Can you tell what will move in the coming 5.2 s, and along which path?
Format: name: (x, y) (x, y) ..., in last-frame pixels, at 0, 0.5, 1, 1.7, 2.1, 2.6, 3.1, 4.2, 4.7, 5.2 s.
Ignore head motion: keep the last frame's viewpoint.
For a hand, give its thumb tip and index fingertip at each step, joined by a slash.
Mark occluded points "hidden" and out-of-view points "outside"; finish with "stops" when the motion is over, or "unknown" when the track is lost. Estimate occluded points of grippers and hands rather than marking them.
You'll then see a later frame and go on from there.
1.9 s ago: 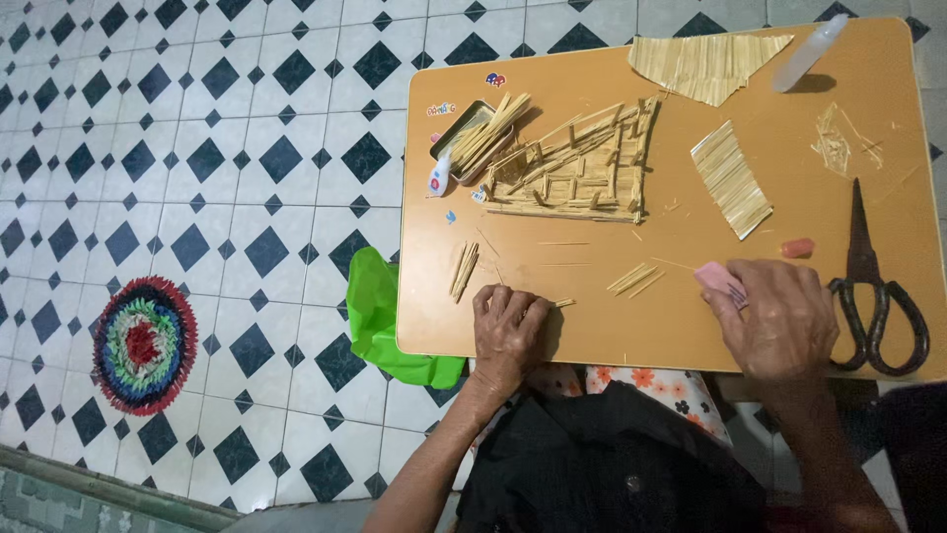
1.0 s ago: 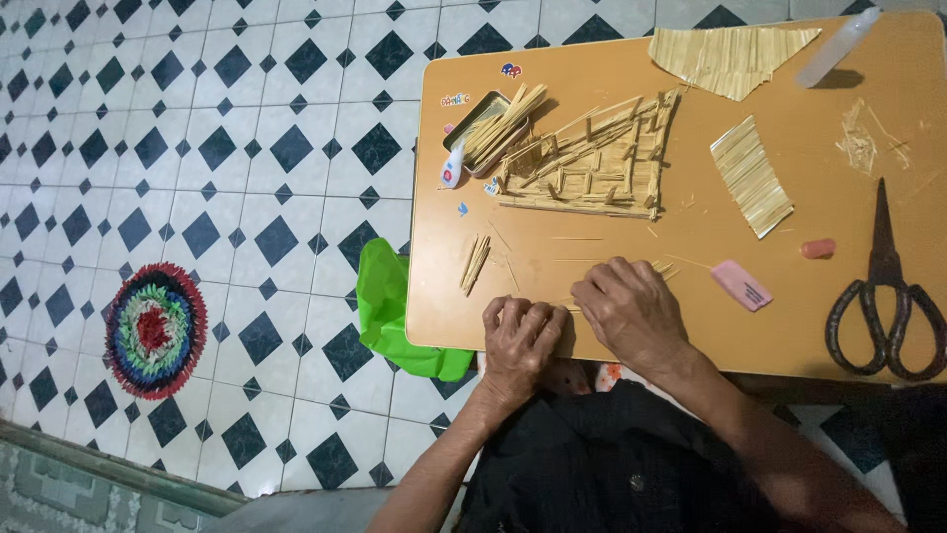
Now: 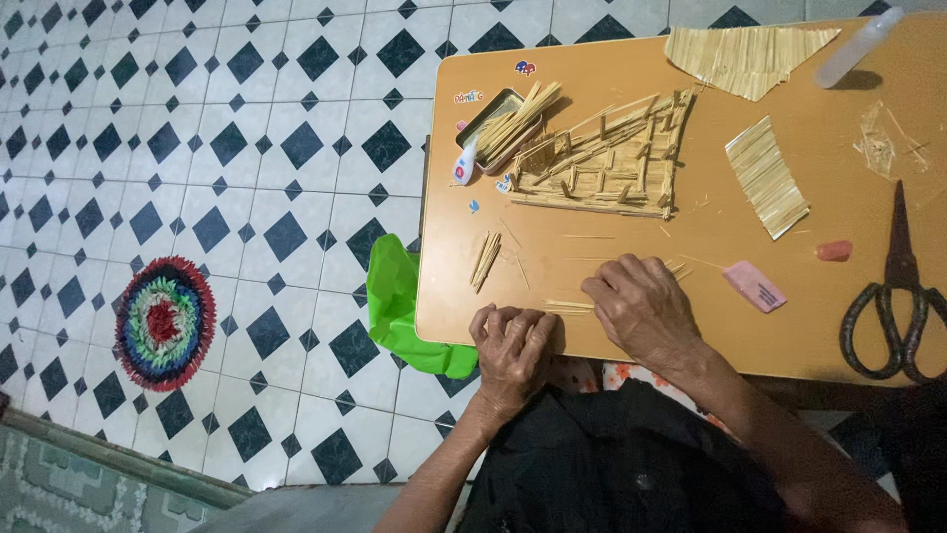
left hand: (546, 330)/(554, 320) (538, 320)/(548, 307) (541, 307)/(550, 298) (535, 311)/(544, 300) (533, 317)/(540, 305) (522, 315)/(527, 306) (523, 275)/(514, 281) (559, 280)/(558, 278) (547, 307)/(545, 271) (554, 286)/(557, 281)
right hand: (599, 297)/(596, 296) (596, 301)/(593, 301) (605, 286)/(600, 286) (593, 274)/(603, 276) (599, 273)/(605, 277) (602, 270)/(600, 276) (606, 270)/(606, 270) (600, 283)/(598, 271) (608, 280)/(610, 280) (596, 283)/(598, 281)

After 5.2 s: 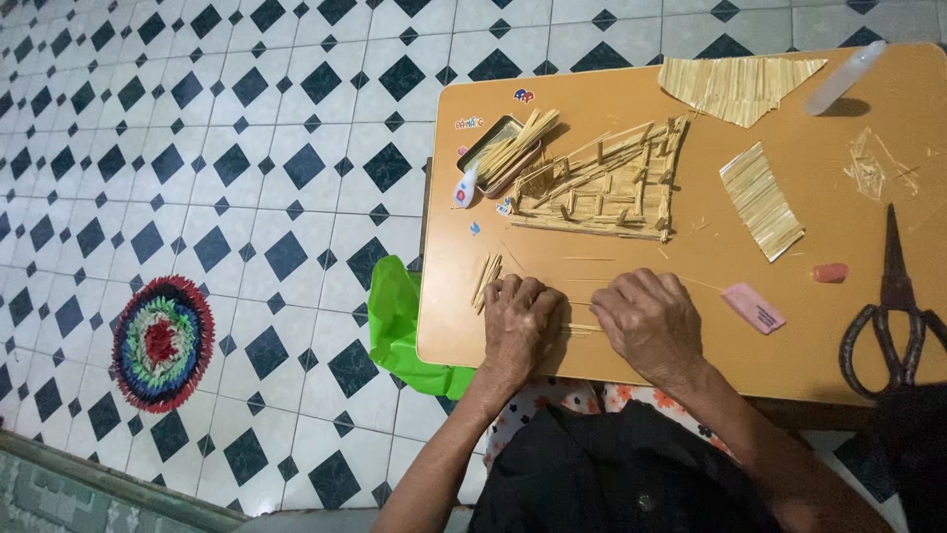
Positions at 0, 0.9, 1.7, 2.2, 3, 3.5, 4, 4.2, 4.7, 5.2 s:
small bunch of bamboo sticks: (487, 278) (487, 278) (487, 278) (487, 278) (489, 274) (470, 270) (473, 277) stops
left hand: (554, 307)/(557, 303) (498, 298)/(499, 297) (543, 341)/(544, 339) (510, 323)/(504, 310) (481, 287)/(480, 284) (460, 280)/(455, 280) (468, 284)/(465, 280) (475, 289)/(472, 283) (461, 284)/(466, 281) (459, 274)/(463, 271)
right hand: (596, 305)/(598, 303) (585, 335)/(590, 338) (585, 339)/(589, 345) (596, 330)/(588, 329) (617, 301)/(608, 296) (508, 272)/(507, 270) (494, 260)/(495, 263) (500, 269)/(502, 261) (482, 256)/(482, 255) (520, 246)/(525, 249)

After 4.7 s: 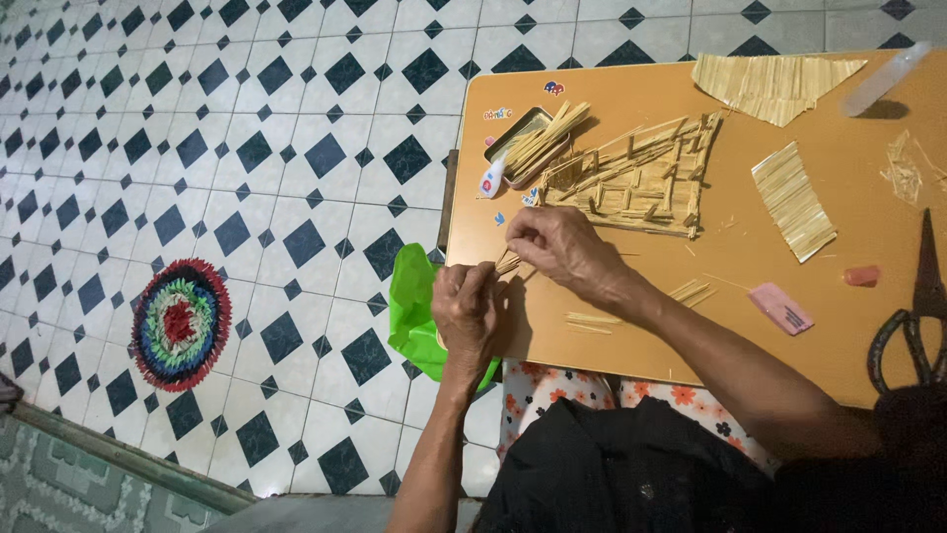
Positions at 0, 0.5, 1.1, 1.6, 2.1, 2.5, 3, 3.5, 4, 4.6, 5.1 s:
thin bamboo stick: hidden (496, 252) (567, 277) (592, 280) (616, 282) (626, 298) (630, 291) (627, 286) (617, 289) (623, 292) (630, 288)
left hand: (488, 274)/(493, 271) (485, 265)/(490, 261) (560, 286)/(560, 287) (602, 298)/(596, 302) (579, 295)/(581, 297) (595, 291)/(591, 292) (578, 288)/(578, 288) (574, 295)/(579, 293) (547, 311)/(548, 308) (544, 326)/(544, 326) (599, 338)/(604, 334)
right hand: (512, 247)/(512, 245) (551, 237)/(555, 240) (577, 264)/(583, 269) (634, 301)/(646, 304) (644, 285)/(648, 287) (655, 302)/(661, 304) (668, 297)/(673, 301) (665, 291)/(668, 294) (645, 294)/(651, 296) (641, 297)/(647, 295) (619, 336)/(615, 332)

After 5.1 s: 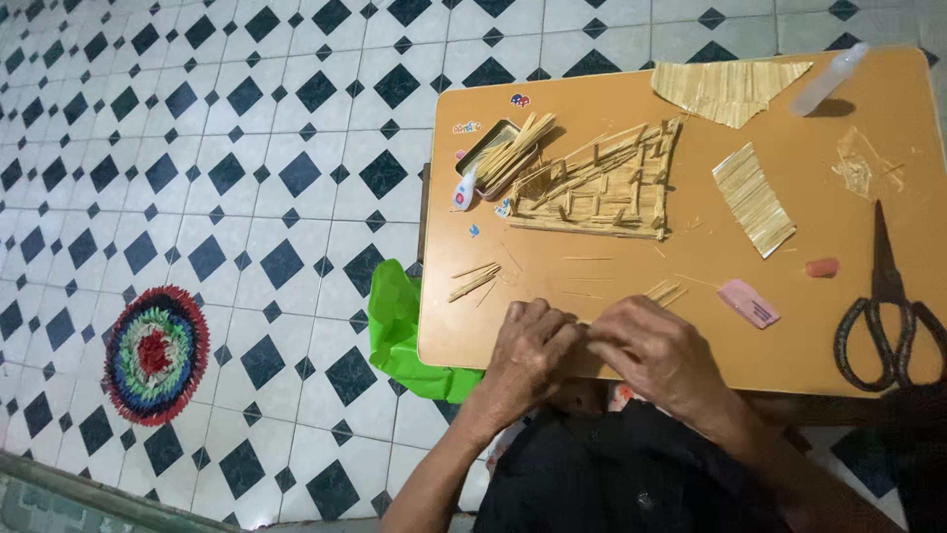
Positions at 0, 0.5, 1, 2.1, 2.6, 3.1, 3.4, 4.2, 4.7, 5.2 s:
thin bamboo stick: (602, 292) (608, 287) (597, 283) (610, 270) (607, 274) (605, 298) (606, 300) (606, 296) (608, 282) (608, 276)
left hand: (573, 344)/(577, 340) (559, 287)/(559, 285) (566, 276)/(567, 278) (562, 282)/(567, 274) (571, 274)/(566, 276) (567, 288)/(563, 280) (564, 298)/(560, 297) (563, 300)/(563, 295) (567, 282)/(570, 277) (567, 274)/(563, 275)
right hand: (592, 341)/(588, 337) (624, 293)/(624, 290) (616, 288)/(616, 287) (625, 271)/(625, 269) (625, 274)/(624, 274) (623, 300)/(623, 298) (624, 303)/(623, 302) (627, 297)/(625, 296) (628, 283)/(627, 284) (625, 277)/(627, 280)

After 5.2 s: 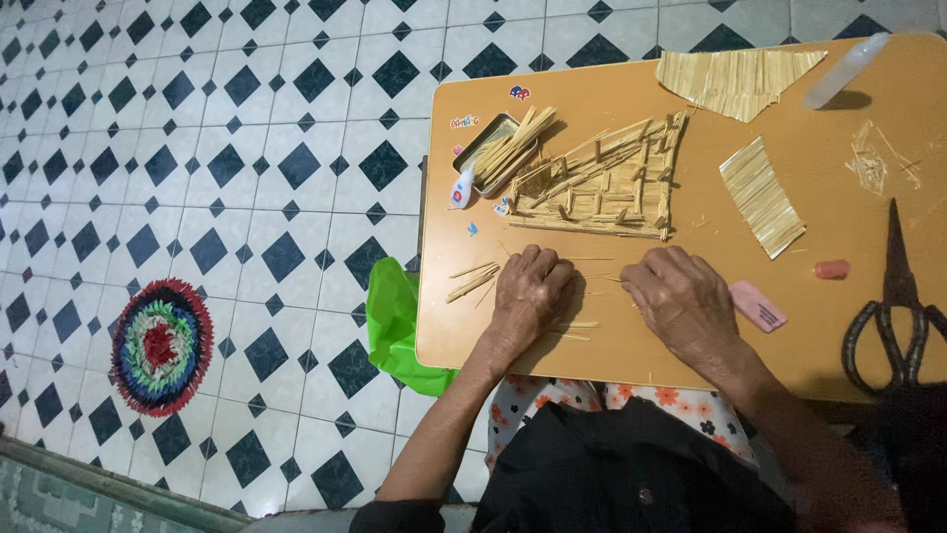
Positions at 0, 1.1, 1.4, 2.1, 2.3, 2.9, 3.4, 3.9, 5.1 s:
left hand: (569, 275)/(565, 277) (580, 272)/(582, 277) (579, 271)/(579, 278) (574, 267)/(577, 272) (559, 261)/(564, 262) (559, 263)/(563, 263) (561, 297)/(561, 294) stops
right hand: (629, 280)/(631, 283) (631, 278)/(631, 275) (632, 278)/(632, 276) (635, 277)/(634, 273) (637, 274)/(635, 270) (637, 269)/(638, 265) (632, 293)/(629, 288) (630, 287)/(628, 284) (609, 306)/(607, 301)

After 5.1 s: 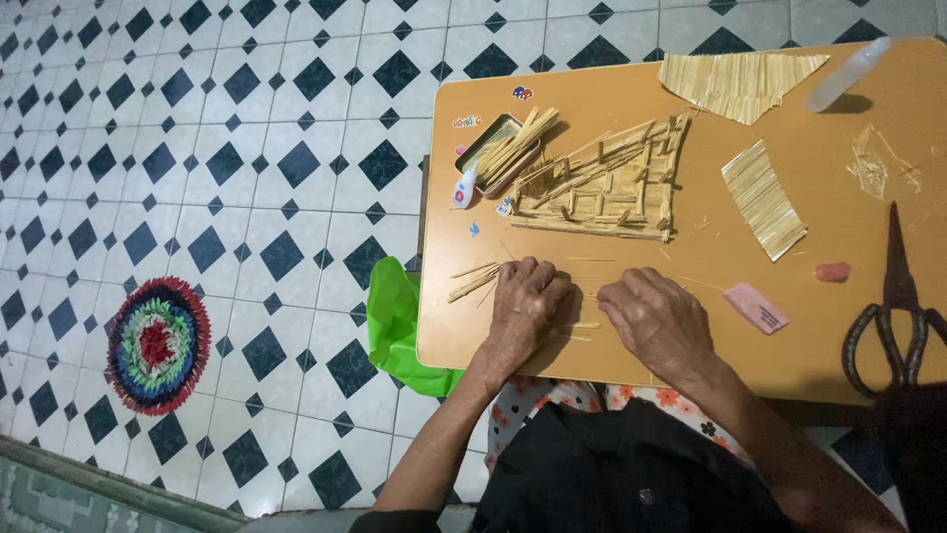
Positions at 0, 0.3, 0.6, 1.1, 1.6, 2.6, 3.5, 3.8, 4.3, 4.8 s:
thin bamboo stick: hidden hidden hidden (605, 338) (615, 345) hidden (529, 322) (529, 322) (529, 322) hidden
left hand: (565, 295)/(565, 296) (564, 294)/(566, 286) (599, 324)/(597, 328) (585, 340)/(586, 338) (596, 329)/(590, 336) (641, 379)/(636, 379) (503, 328)/(500, 334) (506, 329)/(505, 338) (511, 320)/(505, 327) (531, 317)/(526, 308)
right hand: (609, 307)/(607, 302) (621, 306)/(616, 301) (609, 318)/(614, 319) (615, 332)/(624, 334) (632, 337)/(644, 349) (663, 380)/(675, 388) (713, 280)/(720, 282) (722, 273)/(723, 282) (720, 275)/(716, 267) (651, 288)/(633, 272)

